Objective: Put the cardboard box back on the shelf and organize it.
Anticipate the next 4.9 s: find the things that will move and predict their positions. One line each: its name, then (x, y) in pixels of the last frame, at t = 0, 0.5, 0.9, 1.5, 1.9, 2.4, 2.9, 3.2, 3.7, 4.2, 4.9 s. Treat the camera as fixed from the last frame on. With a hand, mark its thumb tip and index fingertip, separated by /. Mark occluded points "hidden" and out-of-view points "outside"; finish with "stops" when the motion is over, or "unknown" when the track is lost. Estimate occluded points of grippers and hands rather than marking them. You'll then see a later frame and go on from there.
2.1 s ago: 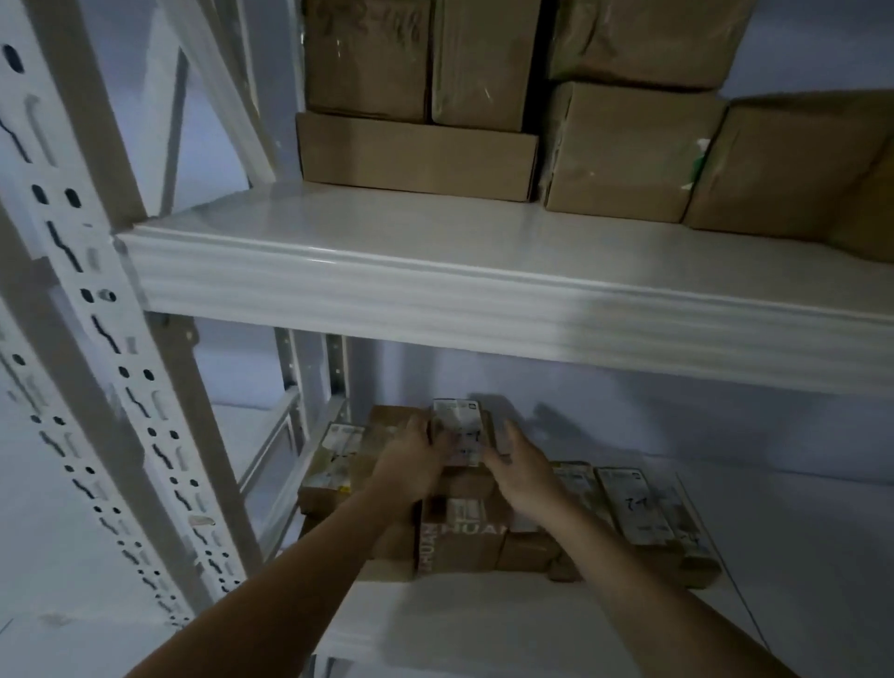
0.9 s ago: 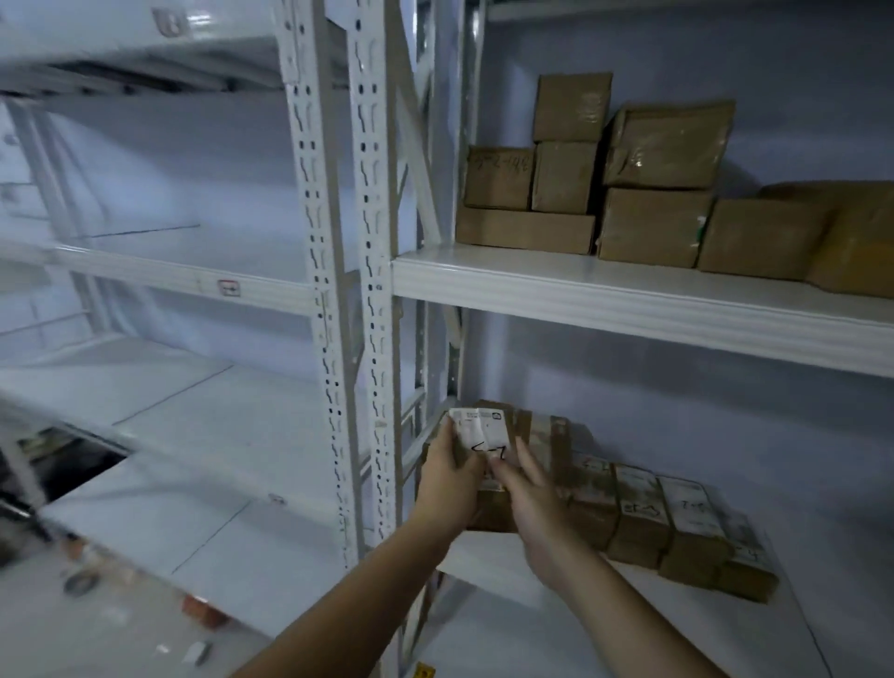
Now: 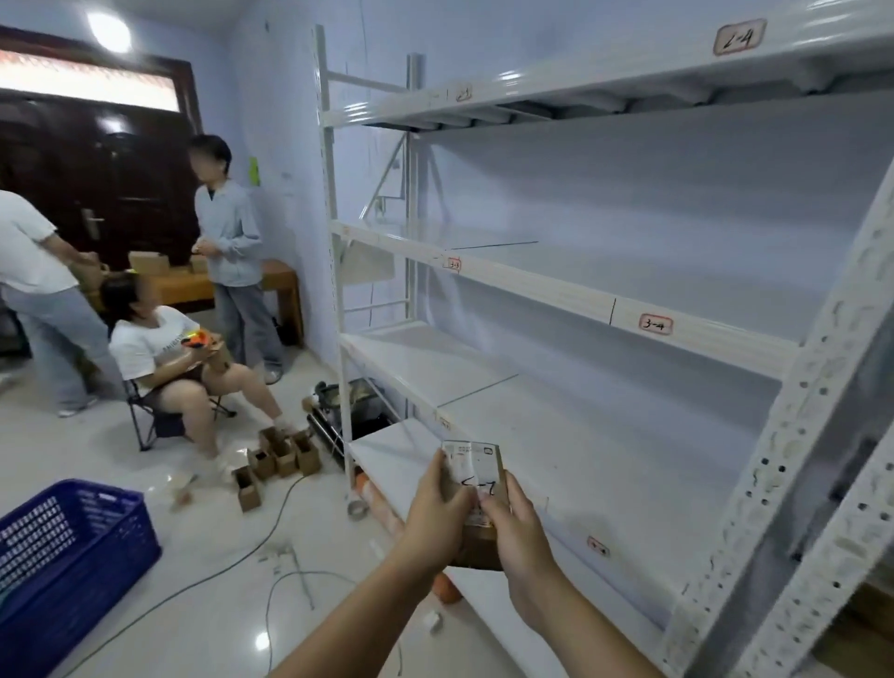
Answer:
small cardboard box marked 2-3: (475, 499) (457, 433) (476, 390) (491, 388) stops
left hand: (466, 489)/(455, 446) (452, 415)/(438, 391) (473, 380)/(468, 365) (485, 380)/(491, 371) (483, 386)/(487, 382) (505, 364)/(515, 351) (607, 470)/(649, 459) (722, 641)/(797, 634) outside outside outside
right hand: (477, 495)/(481, 462) (460, 425)/(462, 407) (480, 383)/(485, 373) (487, 383)/(498, 385) (483, 390)/(497, 389) (526, 382)/(551, 379) (643, 523)/(702, 519) outside outside unknown

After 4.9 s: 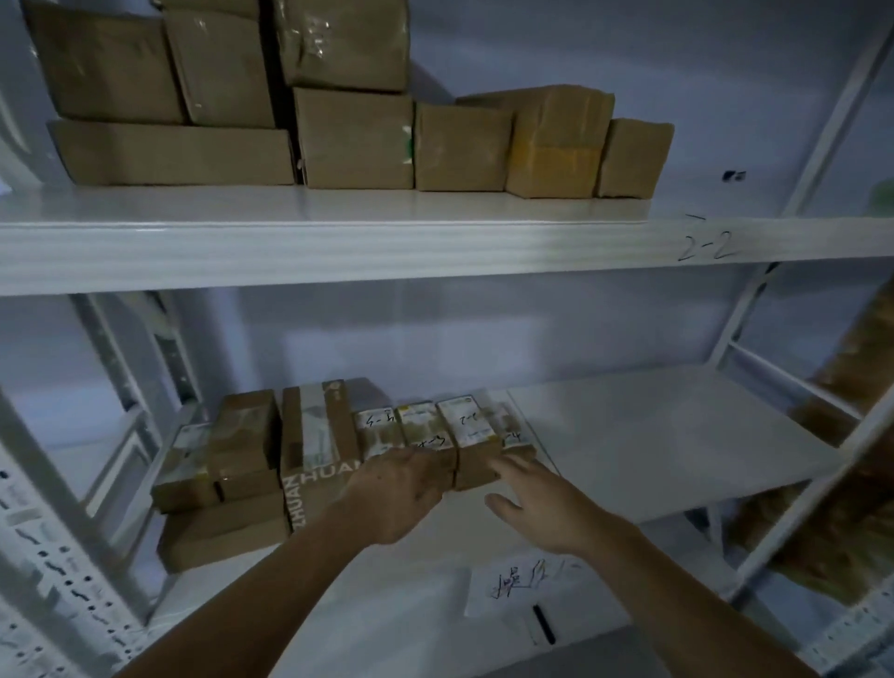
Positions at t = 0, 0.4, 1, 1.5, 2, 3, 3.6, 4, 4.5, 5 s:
small cardboard box with white and yellow label: (425, 433) (425, 433) (425, 433) (423, 438) (432, 440) (339, 502) outside hidden hidden outside
small cardboard box with white label: (469, 433) (469, 433) (464, 424) (494, 410) (522, 411) (441, 443) outside outside outside outside
left hand: (443, 481)/(434, 453) (448, 429)/(440, 418) (439, 423)/(425, 426) (468, 418)/(434, 409) (468, 423)/(440, 404) (371, 474)/(348, 450) outside unknown
right hand: (488, 493)/(487, 455) (472, 426)/(475, 409) (444, 428)/(458, 405) (482, 408)/(483, 384) (512, 411)/(511, 385) (419, 449)/(406, 411) outside outside outside outside

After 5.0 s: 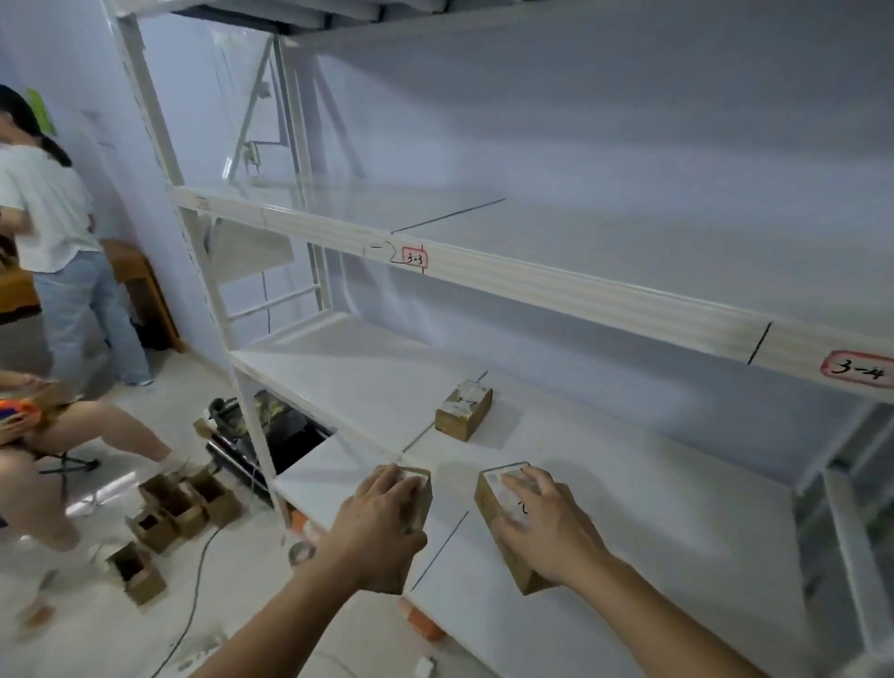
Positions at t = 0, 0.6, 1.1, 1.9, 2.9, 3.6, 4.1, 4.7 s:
small cardboard box with white and yellow label: (400, 528) (481, 439) (507, 430) (489, 418) stops
small cardboard box with white label: (517, 526) (533, 451) (545, 452) (523, 433) stops
left hand: (421, 528)/(423, 486) (498, 441)/(500, 418) (524, 431)/(522, 408) (505, 412)/(507, 404) (662, 594)/(701, 561) outside unknown
right hand: (495, 508)/(503, 471) (517, 434)/(532, 416) (535, 441)/(547, 426) (522, 419)/(535, 411) outside unknown

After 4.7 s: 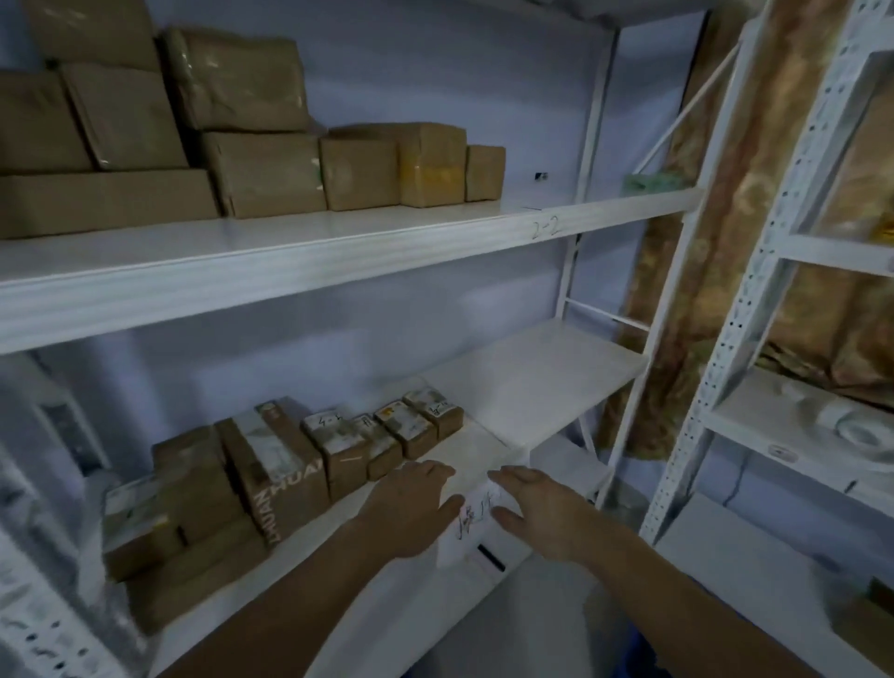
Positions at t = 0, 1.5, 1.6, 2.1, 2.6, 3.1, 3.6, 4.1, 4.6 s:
small cardboard box with yellow-cornered label: (407, 428) (407, 421) (407, 422) (419, 385) (362, 464) outside hidden hidden hidden
small cardboard box marked 3-4: (436, 411) (435, 406) (438, 404) (449, 367) (398, 396) outside outside hidden hidden
left hand: (458, 491)/(449, 463) (419, 407)/(393, 402) (424, 410)/(393, 403) (427, 372)/(410, 371) (361, 436)/(336, 428) outside unknown
right hand: (494, 507)/(493, 466) (428, 410)/(420, 395) (431, 411)/(424, 393) (442, 369)/(428, 357) (390, 408)/(358, 395) outside unknown

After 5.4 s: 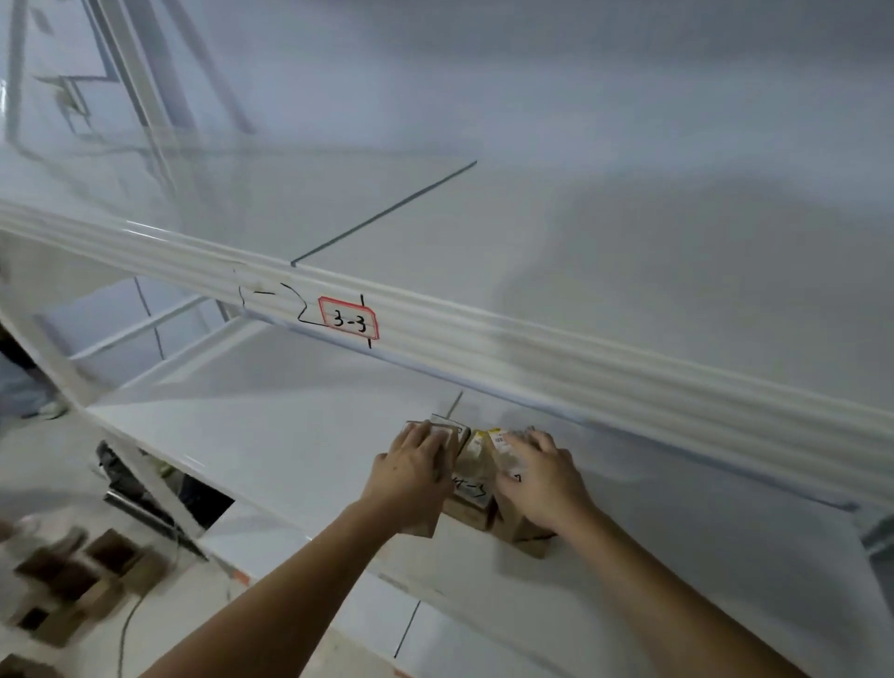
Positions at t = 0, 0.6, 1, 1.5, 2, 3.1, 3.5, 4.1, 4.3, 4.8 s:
small cardboard box with yellow-cornered label: (427, 477) (430, 441) (438, 443) stops
small cardboard box marked 3-4: (514, 482) (487, 460) stops
left hand: (449, 460)/(449, 445) (455, 432)/(455, 408) (452, 428)/(465, 407) (454, 424)/(461, 399) outside/(784, 648) unknown
right hand: (497, 473)/(506, 434) (464, 438)/(493, 419) (470, 443)/(495, 415) (519, 458)/(541, 438) outside unknown

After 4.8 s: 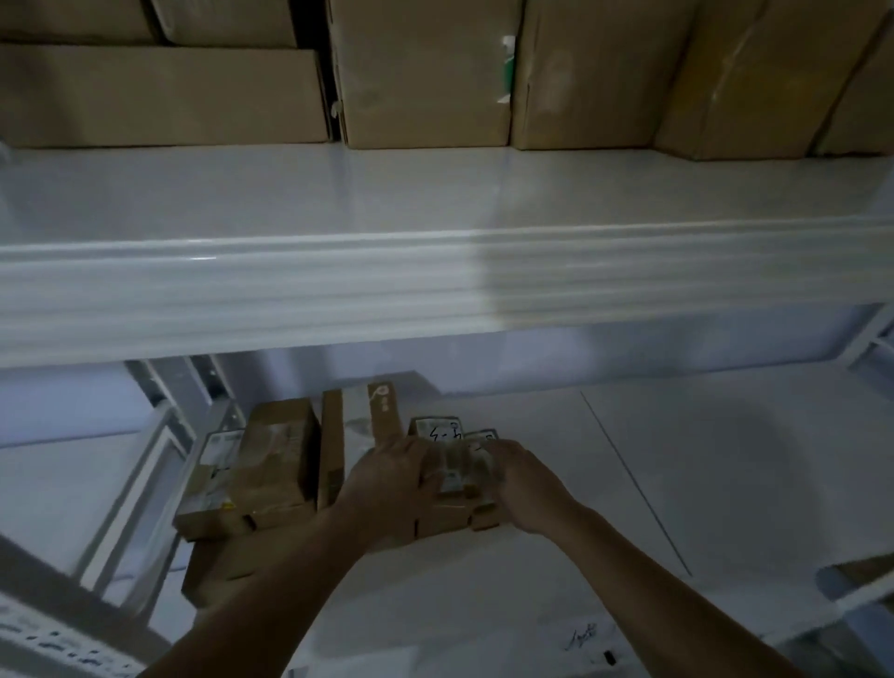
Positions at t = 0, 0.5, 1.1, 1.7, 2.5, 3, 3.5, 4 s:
small cardboard box marked 4-2: (487, 475) (487, 475) (487, 475) (492, 473) (495, 483) outside hidden hidden
small cardboard box marked 4-3: (440, 459) (436, 461) (522, 440) (587, 466) (585, 475) outside outside outside
left hand: (439, 468)/(434, 458) (406, 464)/(394, 442) (475, 459)/(460, 447) (538, 478)/(502, 433) (527, 475)/(511, 430) outside unknown
right hand: (474, 479)/(480, 451) (411, 462)/(424, 429) (503, 438)/(514, 403) (577, 461)/(575, 429) (591, 473)/(562, 433) outside/(248, 666) unknown

